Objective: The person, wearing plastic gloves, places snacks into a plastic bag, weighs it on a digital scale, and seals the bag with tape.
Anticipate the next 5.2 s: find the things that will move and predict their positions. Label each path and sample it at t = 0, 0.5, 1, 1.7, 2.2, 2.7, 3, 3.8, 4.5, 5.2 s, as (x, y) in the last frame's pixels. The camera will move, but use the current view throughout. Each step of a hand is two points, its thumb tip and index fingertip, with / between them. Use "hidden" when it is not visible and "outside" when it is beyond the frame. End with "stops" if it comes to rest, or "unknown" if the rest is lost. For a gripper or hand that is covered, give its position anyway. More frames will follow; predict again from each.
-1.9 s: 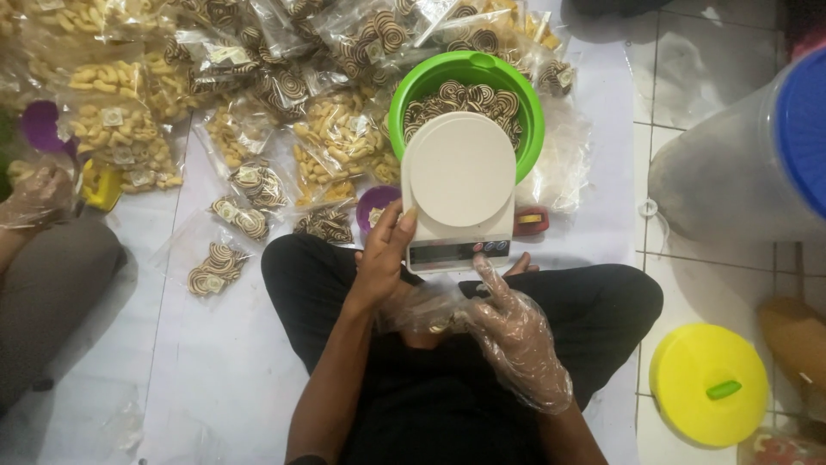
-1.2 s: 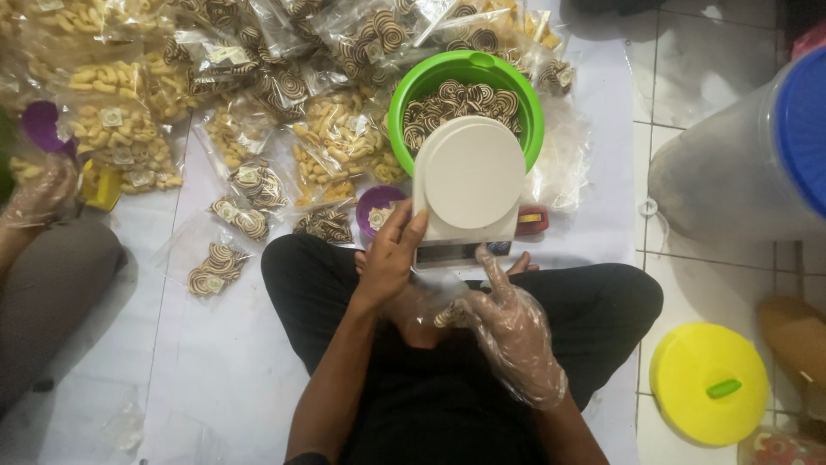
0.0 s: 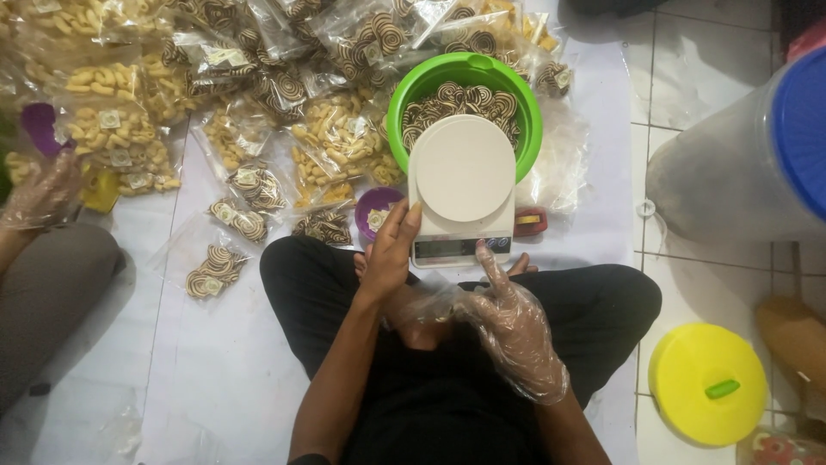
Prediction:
white digital kitchen scale: (462, 192) (459, 193) (454, 195) (452, 193) (449, 197) (446, 245) (444, 240) stops
clear plastic bag of spiral snacks: (429, 302) (431, 298) (436, 301) (432, 304) (435, 317) (474, 310) (481, 323) (468, 339) (491, 327) (512, 320)
left hand: (413, 211)/(424, 189) (412, 208)/(422, 194) (408, 210)/(421, 205) (405, 209)/(419, 197) (405, 213)/(416, 200) (422, 236)/(423, 244) (421, 227)/(422, 233) (422, 240)/(410, 221) (424, 267)/(412, 232) (463, 286)/(463, 264)
right hand: (455, 309)/(444, 288) (474, 290)/(460, 284) (482, 286)/(460, 276) (475, 294)/(456, 281) (469, 311)/(461, 296) (510, 314)/(499, 303) (519, 331)/(502, 320) (515, 347)/(499, 331) (534, 336)/(524, 324) (553, 333)/(545, 319)

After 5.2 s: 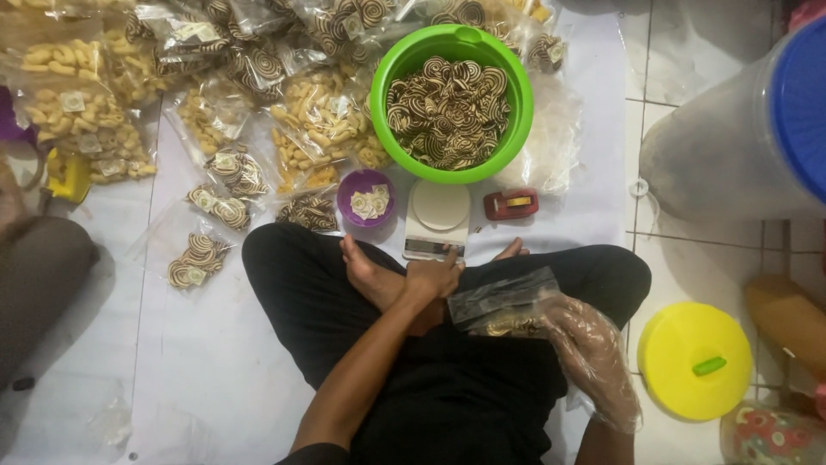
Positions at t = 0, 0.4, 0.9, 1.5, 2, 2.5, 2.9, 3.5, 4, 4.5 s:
left hand: (455, 271)/(455, 248) (463, 264)/(454, 246) (463, 264)/(455, 248) (459, 267)/(454, 248) (460, 266)/(454, 248) (460, 266)/(446, 244) (451, 269)/(447, 252) (459, 268)/(440, 290) (457, 267)/(453, 247) (455, 267)/(455, 246)

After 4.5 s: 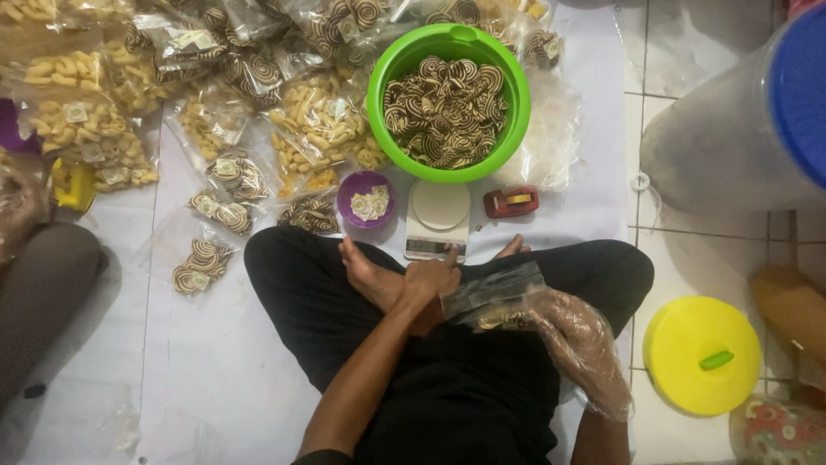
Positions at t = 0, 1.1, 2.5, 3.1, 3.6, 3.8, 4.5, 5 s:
left hand: (457, 265)/(456, 245) (456, 271)/(466, 244) (459, 277)/(451, 282) (457, 266)/(449, 237) stops

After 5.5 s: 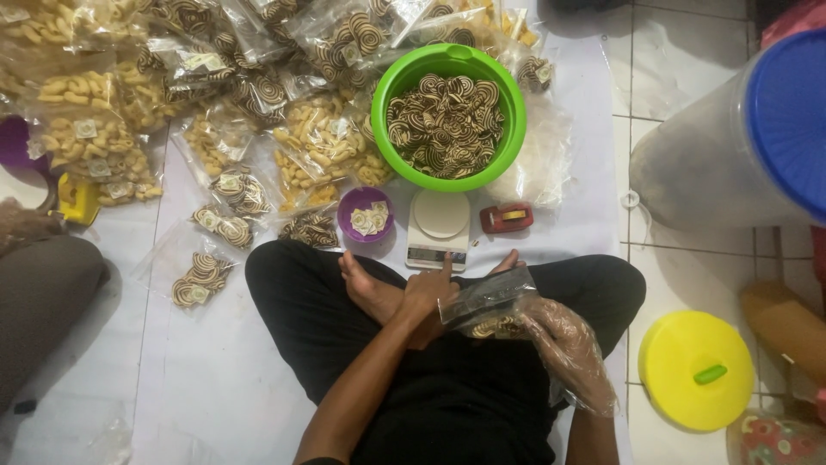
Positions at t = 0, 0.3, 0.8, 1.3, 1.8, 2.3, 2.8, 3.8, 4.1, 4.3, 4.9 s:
clear plastic bag of spiral snacks: (489, 309) (490, 309) (489, 309) (489, 308) (489, 308) (489, 309) (490, 308) (490, 309) (489, 309) (490, 309) (508, 270)
right hand: (526, 318)/(517, 300) (524, 318)/(517, 300) (524, 319)/(516, 301) (524, 319)/(516, 301) (525, 319)/(517, 301) (524, 319)/(515, 302) (523, 318)/(515, 303) (525, 319)/(517, 303) (525, 319)/(516, 304) (526, 319)/(517, 303) (529, 280)/(532, 279)

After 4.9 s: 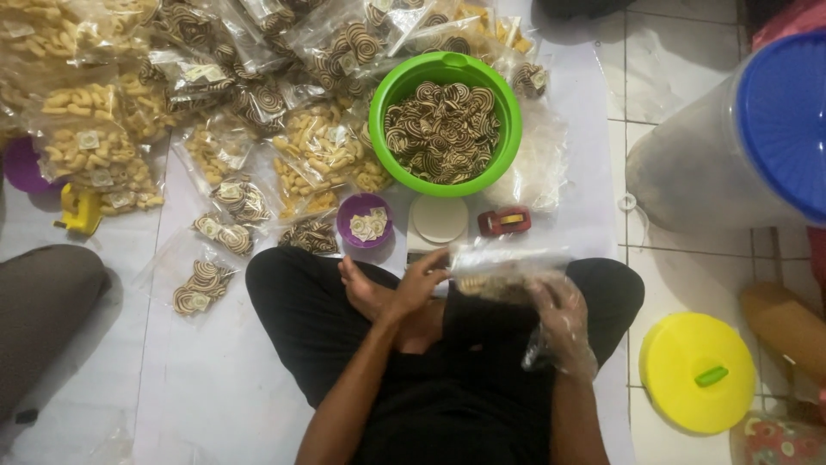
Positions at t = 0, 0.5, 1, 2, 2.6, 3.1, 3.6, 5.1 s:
clear plastic bag of spiral snacks: (506, 274) (470, 236) (419, 218) (414, 220) (413, 217) (442, 231) (443, 219) (455, 217)
left hand: (449, 273)/(456, 247) (443, 240)/(443, 229) (386, 217)/(395, 217) (379, 216)/(389, 217) (382, 217)/(392, 219) (420, 222)/(422, 219) (417, 195)/(420, 197) (423, 177)/(432, 178)
right hand: (526, 283)/(529, 282) (479, 238)/(481, 236) (464, 266)/(459, 254) (455, 270)/(457, 267) (448, 266)/(448, 256) (474, 229)/(474, 213) (479, 199)/(481, 193) (449, 233)/(455, 222)

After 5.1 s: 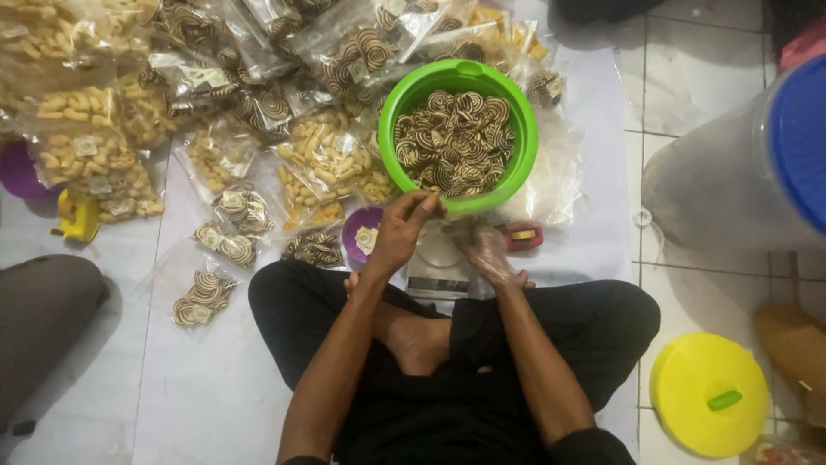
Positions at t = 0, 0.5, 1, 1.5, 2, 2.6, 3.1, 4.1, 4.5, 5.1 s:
clear plastic bag of spiral snacks: (465, 235) (458, 227) (447, 219) (448, 213) (449, 219) (456, 235) (453, 236) (456, 239) (452, 247) (462, 255)
left hand: (434, 199)/(444, 199) (432, 199)/(440, 202) (419, 195)/(423, 191) (419, 192)/(409, 176) (417, 217)/(426, 200) (432, 237)/(426, 233) (424, 230)/(434, 220) (432, 243)/(441, 228) (436, 251)/(435, 245) (457, 253)/(455, 248)
right hand: (457, 247)/(463, 235) (491, 217)/(489, 217) (478, 199)/(478, 195) (486, 191)/(489, 179) (484, 219)/(479, 200) (493, 229)/(492, 228) (485, 238)/(479, 219) (487, 236)/(474, 227) (469, 243)/(480, 241) (473, 254)/(475, 253)

